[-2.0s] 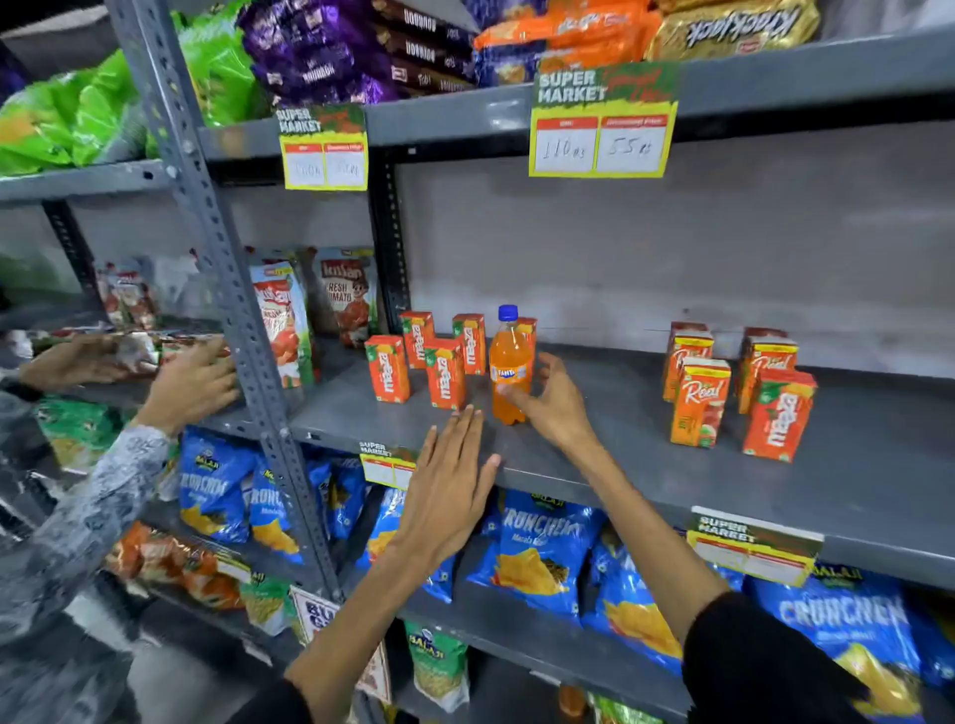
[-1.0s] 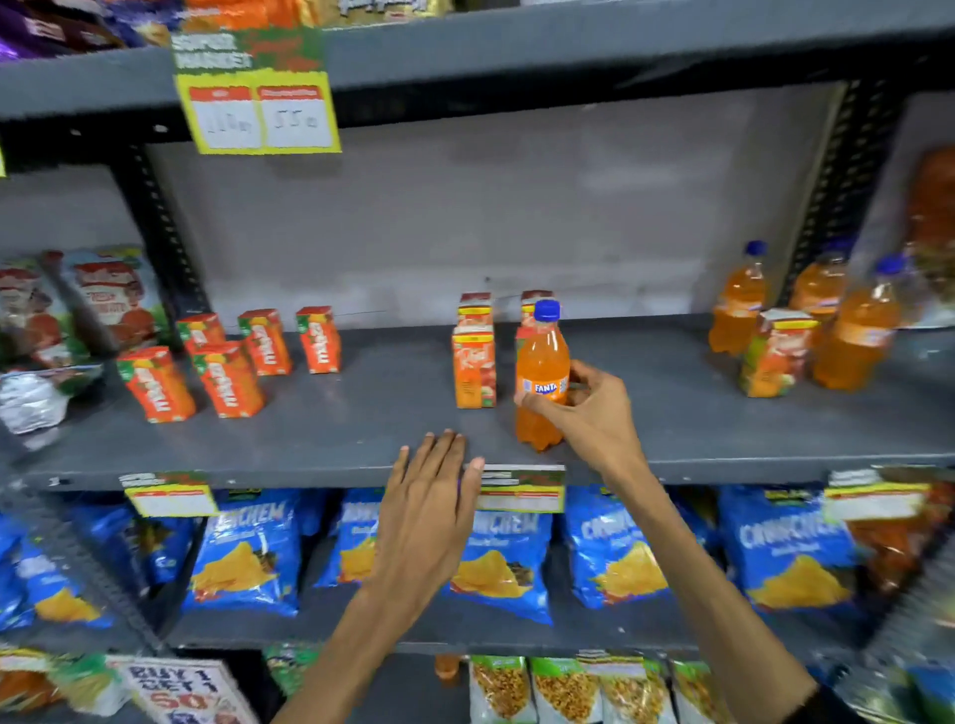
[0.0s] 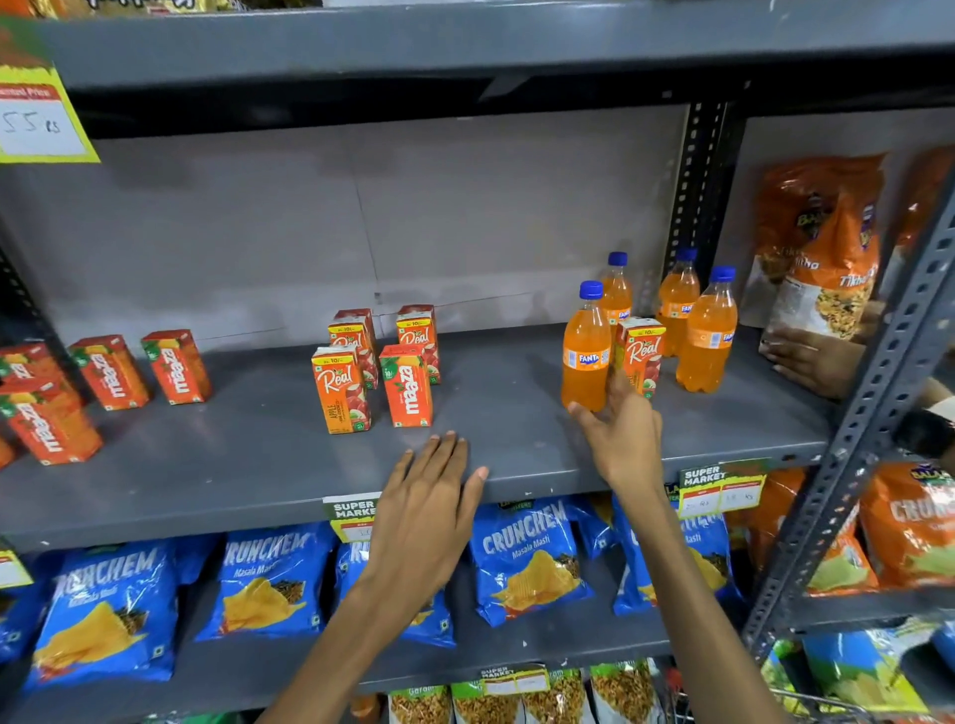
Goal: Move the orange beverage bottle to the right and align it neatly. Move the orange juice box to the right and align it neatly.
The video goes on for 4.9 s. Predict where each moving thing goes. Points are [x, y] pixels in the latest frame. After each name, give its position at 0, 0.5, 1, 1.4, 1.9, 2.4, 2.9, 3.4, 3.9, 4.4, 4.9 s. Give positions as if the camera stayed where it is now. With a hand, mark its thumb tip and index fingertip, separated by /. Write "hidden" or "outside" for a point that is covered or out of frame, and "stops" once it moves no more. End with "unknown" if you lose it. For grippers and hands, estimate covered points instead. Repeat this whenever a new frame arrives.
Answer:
Maaza juice box: [406, 385] [406, 385] [407, 402] [232, 420] [129, 412] stops
Real juice box: [639, 357] [639, 357] [639, 357] [639, 357] [639, 357] [639, 357] [639, 357] [639, 353] [627, 377] [431, 377] [423, 388]
left hand: [477, 472]/[460, 443] [380, 473]/[373, 450] [341, 483]/[334, 459] [196, 520]/[193, 492] [111, 519]/[115, 492] [146, 514]/[147, 485] [396, 476]/[385, 443] [465, 470]/[446, 442] [437, 474]/[421, 450] [397, 479]/[380, 450] [358, 485]/[358, 469]
right hand: [571, 401]/[601, 369] [419, 414]/[454, 372] [397, 413]/[412, 385] [224, 438]/[240, 405] [116, 426]/[141, 400] [147, 449]/[188, 398] [531, 371]/[527, 368] [607, 383]/[650, 359] [587, 401]/[619, 388] [398, 410]/[444, 388] [376, 416]/[427, 395]

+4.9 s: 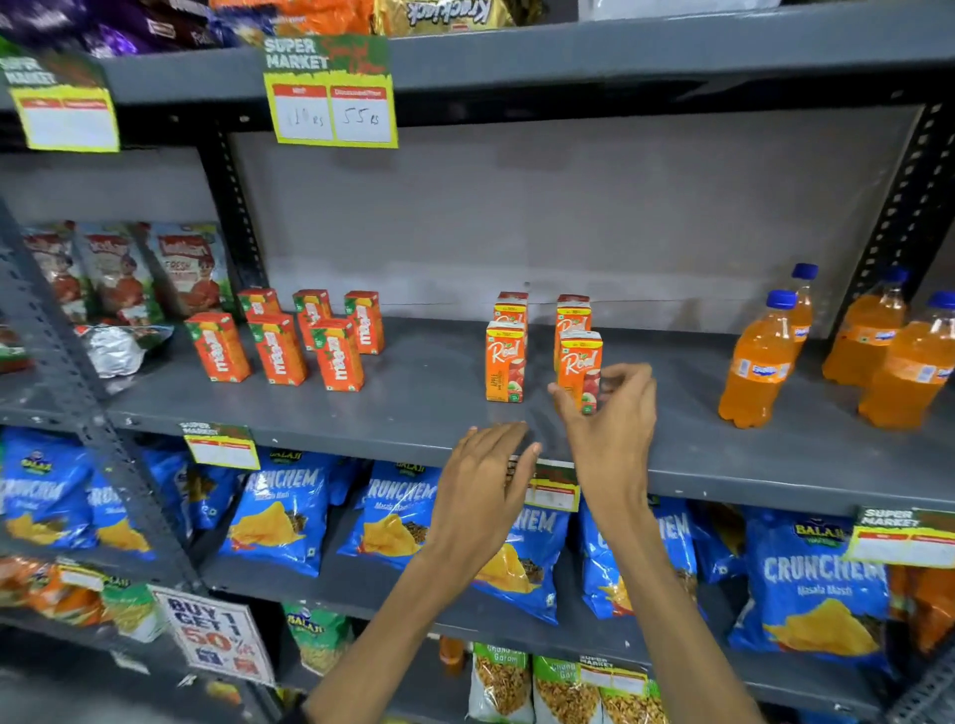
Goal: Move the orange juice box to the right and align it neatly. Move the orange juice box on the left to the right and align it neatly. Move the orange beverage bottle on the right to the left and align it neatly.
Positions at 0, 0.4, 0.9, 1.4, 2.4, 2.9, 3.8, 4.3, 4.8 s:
left hand: [523, 446]/[518, 433] [318, 399]/[317, 398] [289, 364]/[263, 357] [293, 364]/[263, 352] [351, 369]/[327, 347] [532, 385]/[483, 361] [536, 380]/[476, 344] [744, 404]/[706, 367] [784, 412]/[741, 374]
right hand: [544, 388]/[594, 377] [365, 375]/[403, 366] [295, 370]/[359, 352] [308, 374]/[358, 351] [402, 390]/[419, 376] [543, 396]/[603, 383] [553, 392]/[602, 372] [827, 393]/[880, 372] [865, 403]/[904, 393]

